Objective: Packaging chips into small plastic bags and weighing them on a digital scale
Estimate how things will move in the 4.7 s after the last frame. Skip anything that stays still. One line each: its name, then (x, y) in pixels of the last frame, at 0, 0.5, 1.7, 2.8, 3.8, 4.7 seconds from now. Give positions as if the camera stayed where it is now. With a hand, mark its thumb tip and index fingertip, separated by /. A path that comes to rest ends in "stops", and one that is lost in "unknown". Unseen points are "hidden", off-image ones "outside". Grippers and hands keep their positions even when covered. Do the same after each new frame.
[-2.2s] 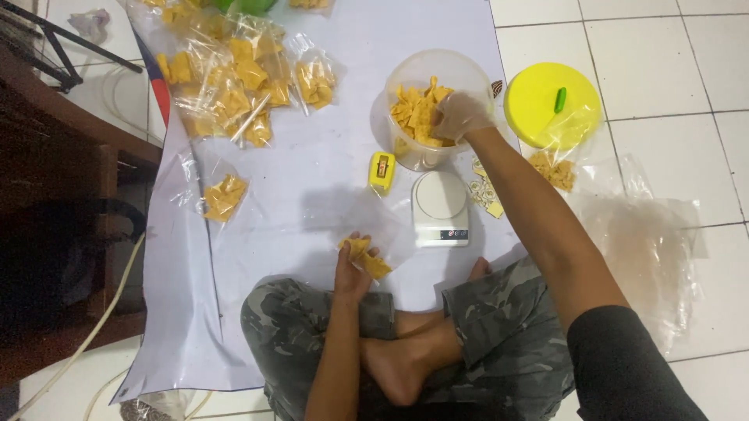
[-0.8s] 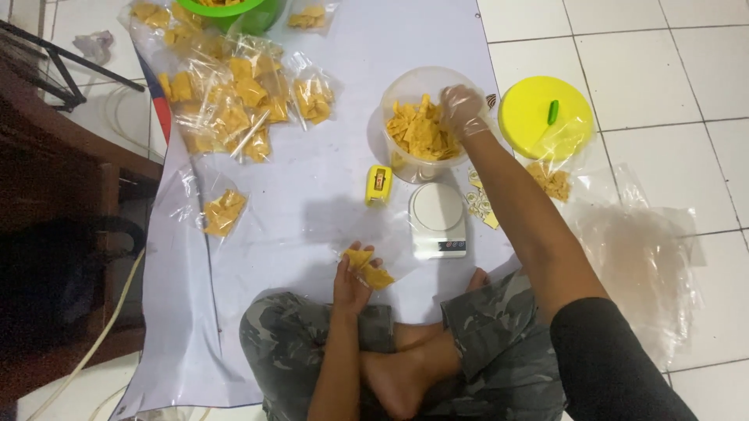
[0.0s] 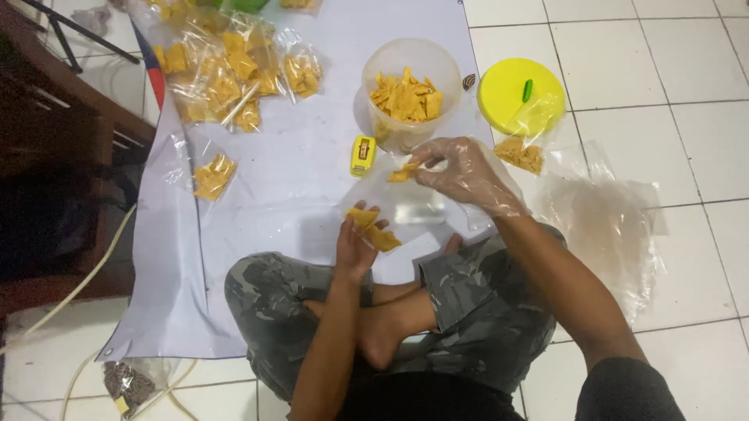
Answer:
small clear plastic bag of chips: (378, 219) (401, 218) (421, 166) (417, 164) (436, 151) (492, 145)
left hand: (348, 214)/(361, 203) (386, 225)/(399, 209) (403, 165)/(392, 146) (400, 183)/(389, 180) (423, 227)/(425, 203) (423, 227)/(429, 196)
right hand: (418, 178)/(414, 164) (428, 199)/(411, 187) (473, 167)/(475, 161) (452, 184)/(456, 184) (448, 138)/(447, 133) (505, 139)/(498, 136)

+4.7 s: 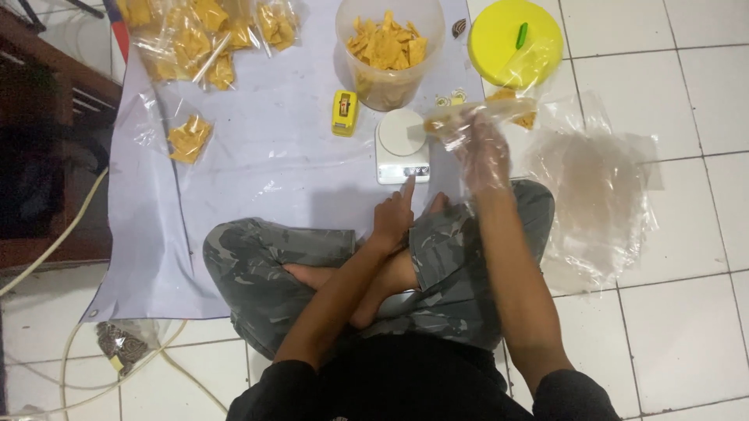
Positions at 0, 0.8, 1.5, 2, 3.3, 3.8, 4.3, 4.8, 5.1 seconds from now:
small clear plastic bag of chips: (470, 119) (474, 124) (409, 125) (407, 121) (333, 208) (314, 204) stops
left hand: (404, 206)/(409, 174) (439, 195)/(419, 170) (412, 214)/(415, 192) (412, 213)/(410, 202) (310, 195)/(322, 201) (298, 187)/(328, 192) stops
right hand: (481, 113)/(475, 109) (487, 128)/(481, 125) (425, 147)/(426, 151) (437, 155)/(428, 164) (386, 136)/(392, 136) (368, 71)/(371, 46) (377, 39)/(384, 31) (361, 57)/(357, 44) (387, 15)/(389, 9)

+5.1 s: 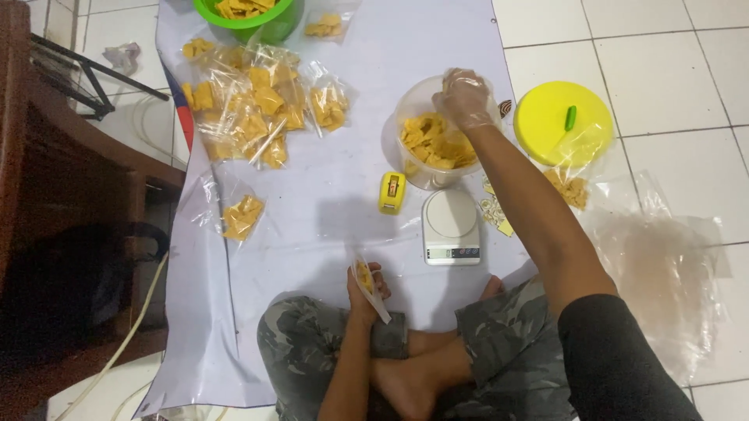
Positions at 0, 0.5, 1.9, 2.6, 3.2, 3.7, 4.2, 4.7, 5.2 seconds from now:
small clear plastic bag of chips: (369, 283) (365, 282) (366, 278) (369, 280) (368, 278) (368, 278) (377, 268) (404, 268) (409, 279)
yellow chip: hidden hidden hidden hidden hidden hidden (444, 137) (457, 266) (452, 287)
left hand: (351, 265)/(376, 267) (350, 260)/(375, 266) (352, 257)/(374, 265) (352, 256)/(375, 265) (349, 256)/(374, 264) (347, 257)/(373, 265) (346, 254)/(362, 257) (362, 250)/(383, 255) (367, 264)/(385, 265)
right hand: (444, 96)/(445, 90) (424, 121)/(422, 118) (433, 168)/(426, 149) (427, 131)/(423, 133) (423, 150)/(419, 144) (416, 156)/(426, 146) (459, 141)/(451, 118) (474, 279)/(468, 247) (469, 297)/(464, 272)

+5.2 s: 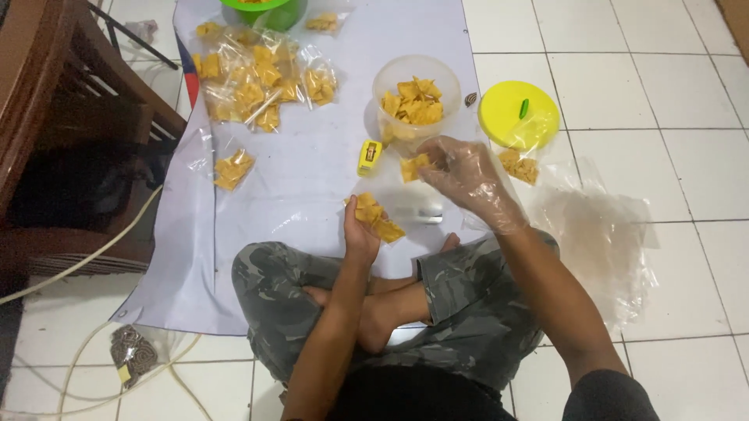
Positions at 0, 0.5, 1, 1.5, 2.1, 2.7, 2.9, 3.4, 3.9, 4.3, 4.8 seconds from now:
small clear plastic bag of chips: (385, 210) (394, 203) (417, 191) (420, 176) (424, 174) (428, 170) (426, 185) (394, 207) (384, 227) (387, 235) (385, 240)
left hand: (350, 192)/(365, 198) (361, 185)/(378, 183) (403, 203)/(402, 190) (402, 193)/(391, 178) (378, 212)/(371, 203) (377, 214)/(370, 205) (386, 207)/(371, 193) (373, 193)/(379, 191) (353, 210)/(364, 199) (341, 230)/(370, 227) (357, 224)/(362, 218)
right hand: (425, 176)/(422, 154) (410, 164)/(405, 155) (447, 164)/(443, 160) (454, 182)/(455, 176) (456, 176)/(466, 191) (453, 172)/(449, 167) (440, 174)/(436, 175) (419, 200)/(415, 181) (417, 206)/(404, 192) (442, 212)/(419, 217) (418, 233)/(412, 221)

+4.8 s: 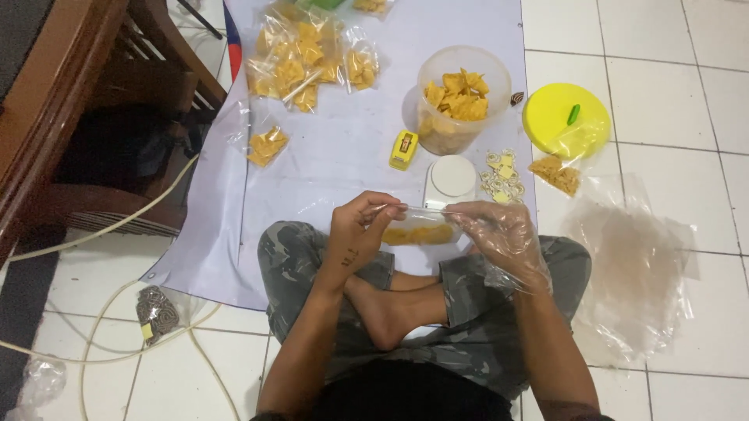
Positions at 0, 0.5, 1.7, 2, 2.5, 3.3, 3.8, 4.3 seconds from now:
small clear plastic bag of chips: (419, 228) (424, 230) (436, 223) (459, 220) (464, 201) (449, 193) (456, 197) (459, 191)
left hand: (394, 209)/(400, 203) (381, 210)/(405, 207) (404, 198)/(411, 187) (420, 189)/(438, 187) (439, 170)/(444, 166) (440, 165)/(440, 166) (431, 169)/(437, 171) (419, 168)/(441, 163)
right hand: (455, 224)/(450, 212) (469, 219)/(458, 212) (477, 207)/(477, 196) (508, 195)/(498, 194) (503, 181)/(503, 177) (486, 182)/(478, 187) (482, 175)/(474, 172) (517, 180)/(507, 177)

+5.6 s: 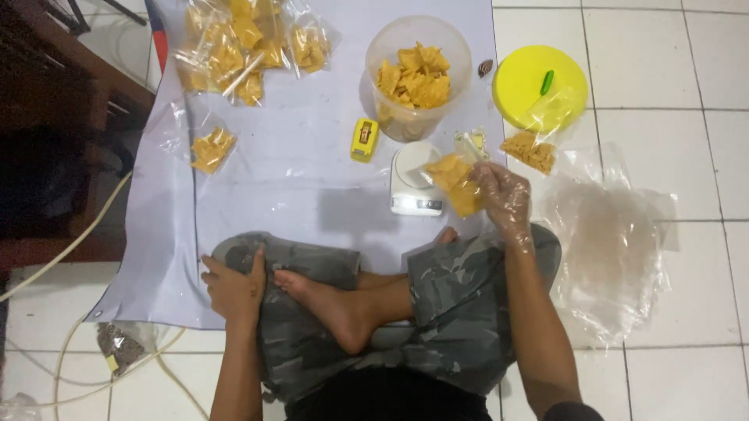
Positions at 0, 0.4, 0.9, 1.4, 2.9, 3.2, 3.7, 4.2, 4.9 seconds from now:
small clear plastic bag of chips: (455, 181) (455, 173) (452, 173) (448, 173) (439, 188) (413, 214) (404, 242) (412, 254) (423, 259)
left hand: (259, 252)/(207, 258) (315, 221)/(306, 207) (358, 140)/(352, 150) (364, 147)/(362, 152) (357, 172)/(362, 183) (394, 199)/(384, 172) (362, 207)/(356, 196) (407, 243)/(411, 229) (420, 239)/(416, 213)
right hand: (482, 170)/(474, 171) (479, 164)/(470, 167) (475, 167)/(466, 168) (469, 167)/(463, 167) (459, 176)/(453, 173) (436, 206)/(424, 199) (426, 241)/(418, 226) (423, 240)/(414, 225) (431, 249)/(420, 235)

